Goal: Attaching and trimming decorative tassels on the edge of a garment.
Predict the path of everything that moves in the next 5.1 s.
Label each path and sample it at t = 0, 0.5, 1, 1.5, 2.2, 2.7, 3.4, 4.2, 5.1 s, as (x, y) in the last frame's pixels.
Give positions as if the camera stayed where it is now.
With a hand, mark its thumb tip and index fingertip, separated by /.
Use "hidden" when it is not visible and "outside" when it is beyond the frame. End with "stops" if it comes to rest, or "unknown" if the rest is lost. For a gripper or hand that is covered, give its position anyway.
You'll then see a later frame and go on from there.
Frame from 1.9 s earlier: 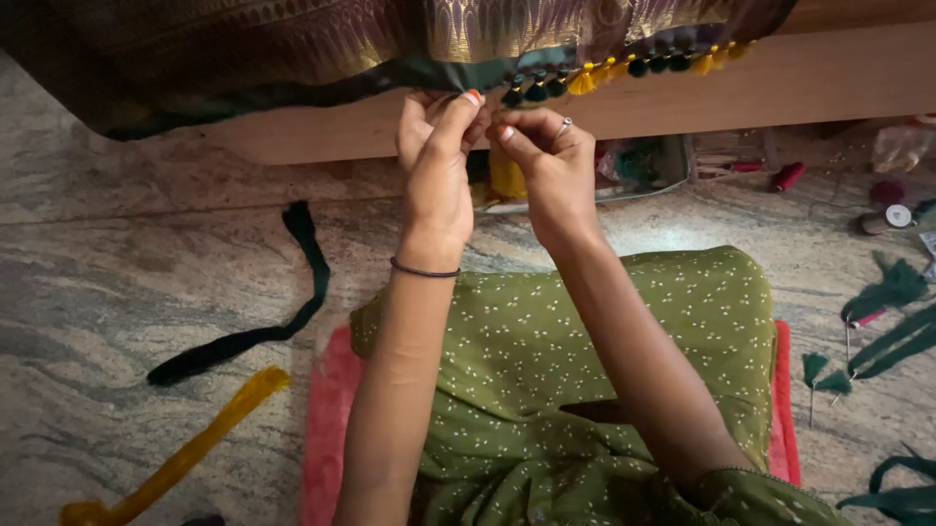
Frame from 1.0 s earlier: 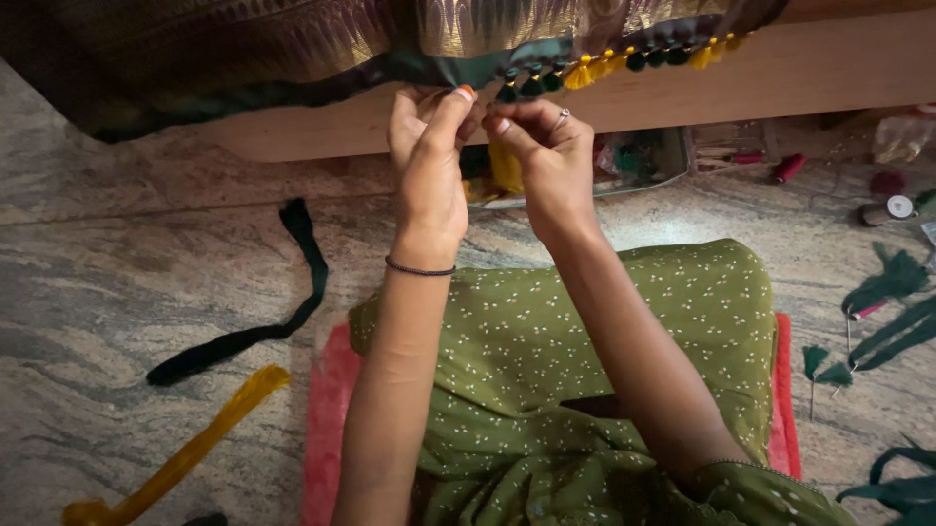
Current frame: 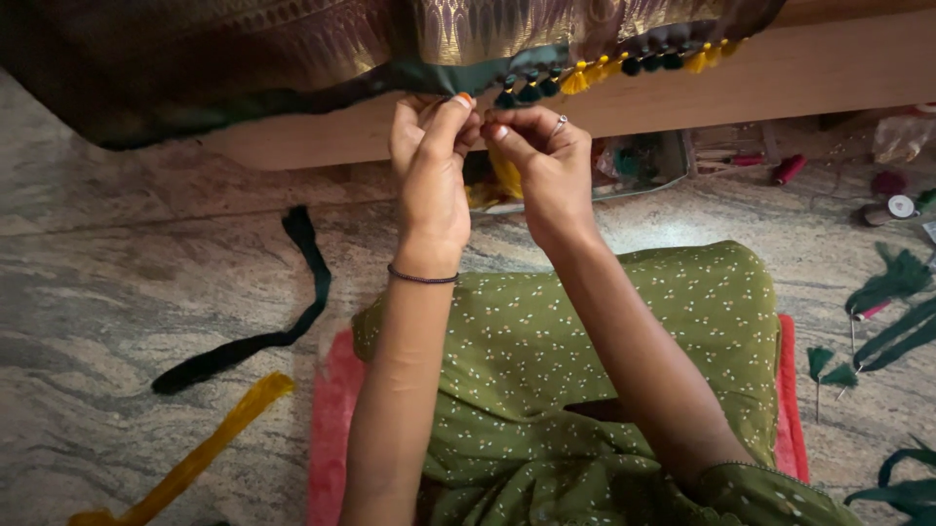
yellow silk thread bundle: (505, 169) (496, 178) (502, 191) (509, 181) (497, 180) (499, 176) (510, 154) (491, 164) (496, 97)
left hand: (459, 102)/(448, 93) (455, 107)/(453, 95) (471, 108)/(482, 115) (466, 111)/(473, 117) (469, 116)/(476, 126) (475, 108)/(483, 100) (492, 94)/(502, 82) (476, 97)/(498, 92) (467, 110)/(500, 83)
right hand: (497, 129)/(495, 120) (491, 131)/(485, 129) (494, 145)/(491, 137) (501, 141)/(504, 135) (495, 139)/(495, 131) (502, 75)/(512, 60) (505, 54)/(502, 51) (500, 16)/(503, 16) outside

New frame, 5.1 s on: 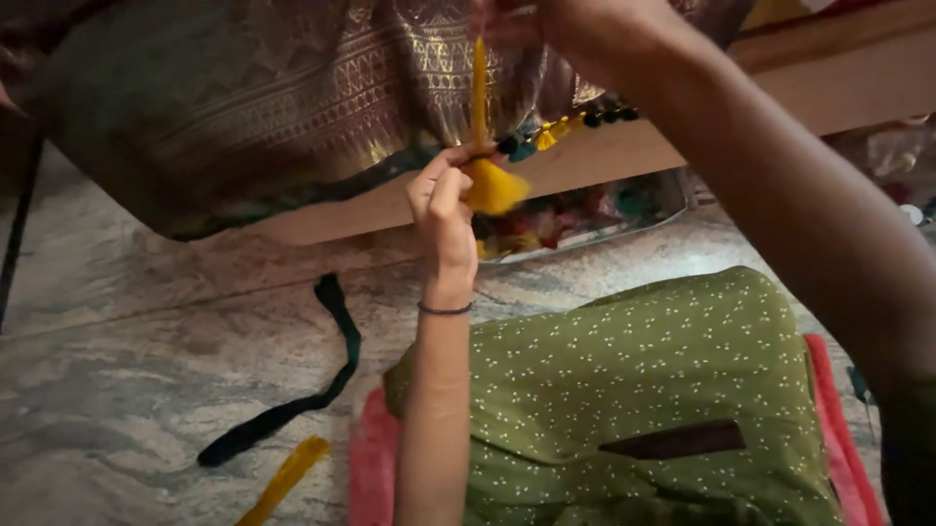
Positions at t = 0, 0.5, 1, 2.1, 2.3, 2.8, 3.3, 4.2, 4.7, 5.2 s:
yellow silk thread bundle: (484, 164) (489, 105) (489, 196) (497, 211) (492, 205) (509, 210) (504, 213) (509, 211) (500, 226) (493, 220)
dark brown comb: (676, 440) (676, 440) (676, 440) (676, 440) (676, 440) (728, 165) (683, 221) (640, 275) (626, 432) (626, 432)
left hand: (462, 175)/(487, 150) (491, 167)/(482, 140) (476, 176)/(457, 182) (485, 171)/(493, 180) (484, 168)/(495, 179) (493, 165)/(503, 167) (487, 172)/(498, 174) (495, 171)/(510, 180) (493, 203)/(507, 199) (476, 189)/(492, 193)
right hand: outside/(482, 6) outside (504, 283)/(499, 271) (520, 236)/(522, 209) (633, 398)/(637, 394) (587, 209)/(570, 191) (573, 193)/(560, 182) (572, 259)/(565, 252) (501, 175)/(485, 176) (497, 206)/(484, 222)

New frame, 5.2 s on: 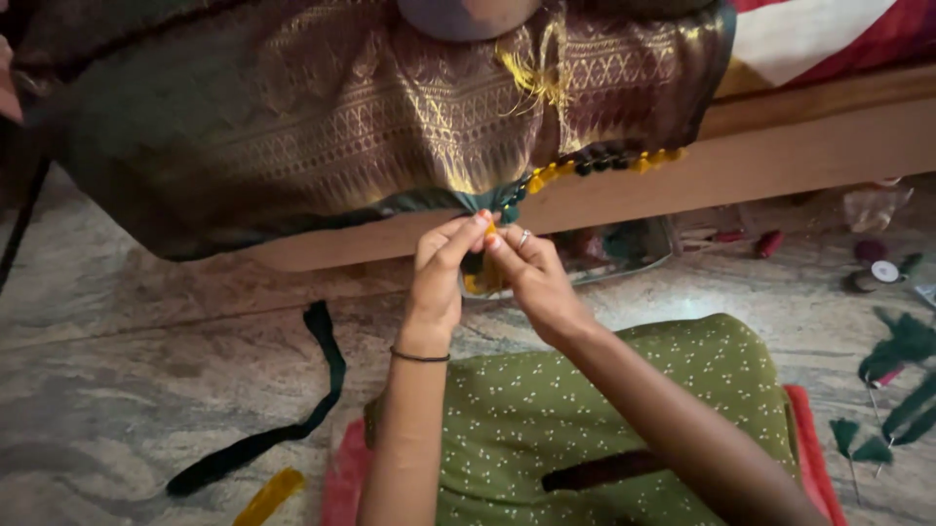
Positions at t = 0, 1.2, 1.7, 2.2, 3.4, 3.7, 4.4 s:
yellow silk thread bundle: (490, 251) (486, 244) (483, 227) (483, 237) (487, 245) stops
right hand: (493, 238)/(481, 252) (577, 141)/(579, 135) unknown

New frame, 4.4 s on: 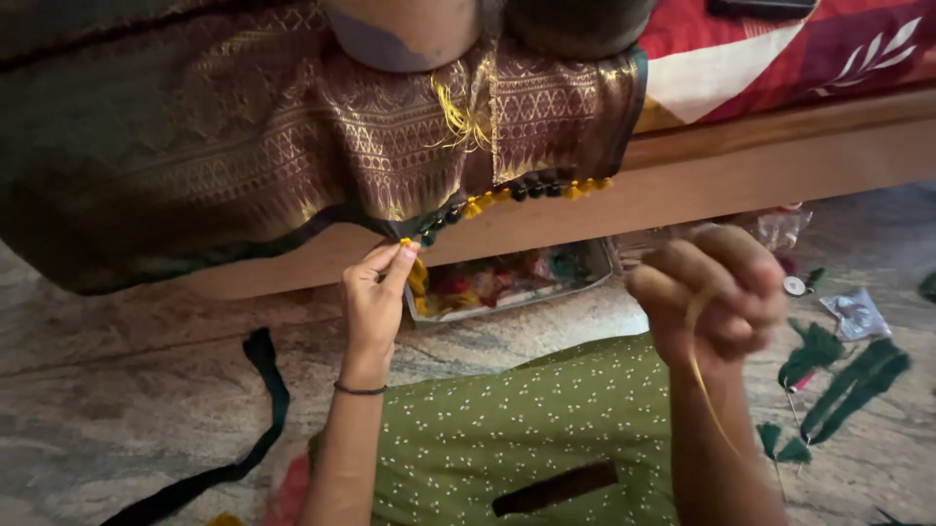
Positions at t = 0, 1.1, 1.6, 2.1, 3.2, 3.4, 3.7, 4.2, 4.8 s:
yellow silk thread bundle: (417, 272) (414, 266) (414, 270) (417, 272) (403, 290) (395, 291) (408, 280) (399, 269) (395, 286)
thin gold thread: (699, 373) hidden hidden hidden hidden hidden hidden (418, 267) (411, 265)
left hand: (411, 247)/(416, 243) (409, 241)/(415, 241) (411, 244)/(410, 239) (415, 247)/(415, 242) (407, 263)/(408, 261) (399, 265)/(399, 260) (397, 262)/(408, 261) (398, 268)/(407, 265) (398, 270)/(394, 262)
right hand: (770, 323)/(776, 293) (770, 395)/(754, 381) unknown

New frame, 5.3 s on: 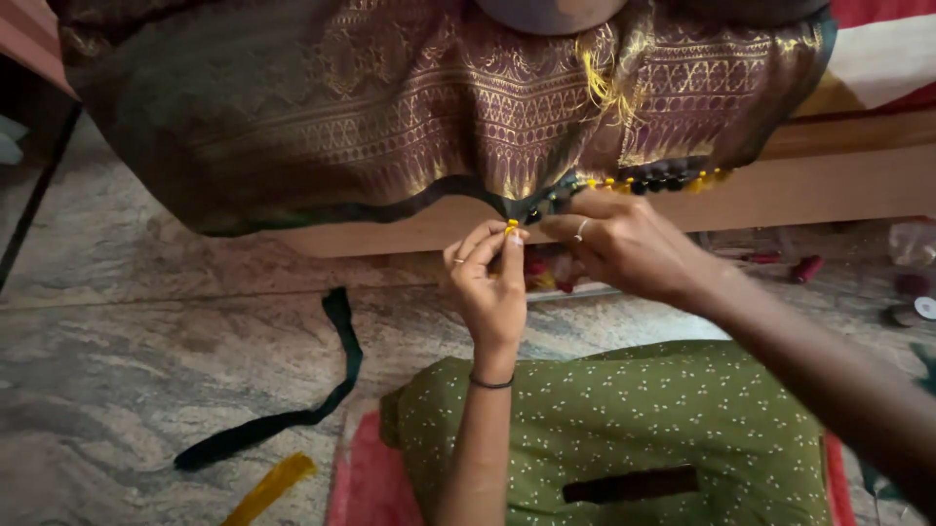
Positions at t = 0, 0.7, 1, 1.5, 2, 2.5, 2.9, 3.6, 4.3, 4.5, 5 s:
yellow silk thread bundle: (513, 237) (509, 237) (531, 241) (547, 268) (540, 261) (534, 253) (558, 255) stops
thin gold thread: (529, 234) (517, 224) (513, 229) (508, 235) (507, 237) (523, 232) (537, 227) (540, 224) (544, 221) (543, 220) (545, 236)
left hand: (513, 236)/(520, 234) (507, 238)/(512, 234) (521, 235)/(521, 235) (526, 228)/(520, 232) (526, 228)/(518, 231) (545, 246)/(541, 217) (523, 217)/(519, 212) (549, 215)/(540, 211) (531, 216)/(537, 220) (522, 206)/(524, 211) (554, 218)/(552, 209)
right hand: (562, 252)/(541, 225) (523, 224)/(520, 215) (536, 244)/(533, 233) (559, 244)/(551, 234) (538, 223)/(530, 221) (543, 208)/(537, 221) (551, 229)/(552, 235) (558, 220)/(556, 207) (553, 228)/(555, 215) (569, 225)/(569, 228) (578, 215)/(579, 221)

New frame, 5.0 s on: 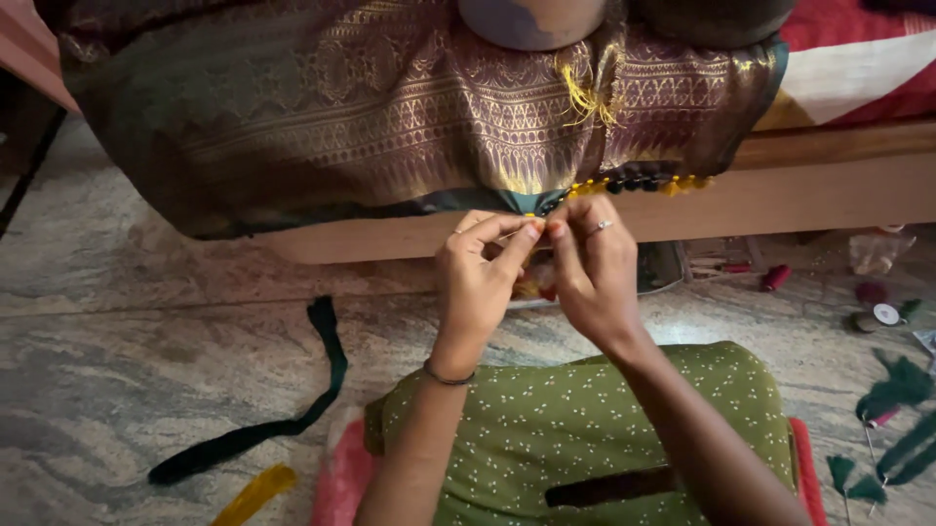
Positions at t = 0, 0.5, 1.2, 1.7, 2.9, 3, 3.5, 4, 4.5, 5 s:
yellow silk thread bundle: (529, 234) (529, 234) (529, 234) (531, 246) (480, 246) (453, 256) (498, 214) (485, 239) (520, 231) (517, 232)
black-handled scissors: hidden hidden hidden hidden outside (770, 523) (733, 486) (685, 436) (618, 367) (615, 339)
left hand: (532, 226)/(530, 218) (509, 216)/(502, 211) (513, 221)/(504, 221) (510, 211)/(527, 221) (454, 249)/(450, 252) (430, 256)/(431, 260) (469, 223)/(461, 222) (459, 237)/(461, 237) (492, 243)/(494, 238) (491, 240)/(493, 240)
right hand: (555, 224)/(556, 230) (524, 216)/(523, 202) (529, 229)/(526, 230) (567, 200)/(562, 198) outside outside outside unknown

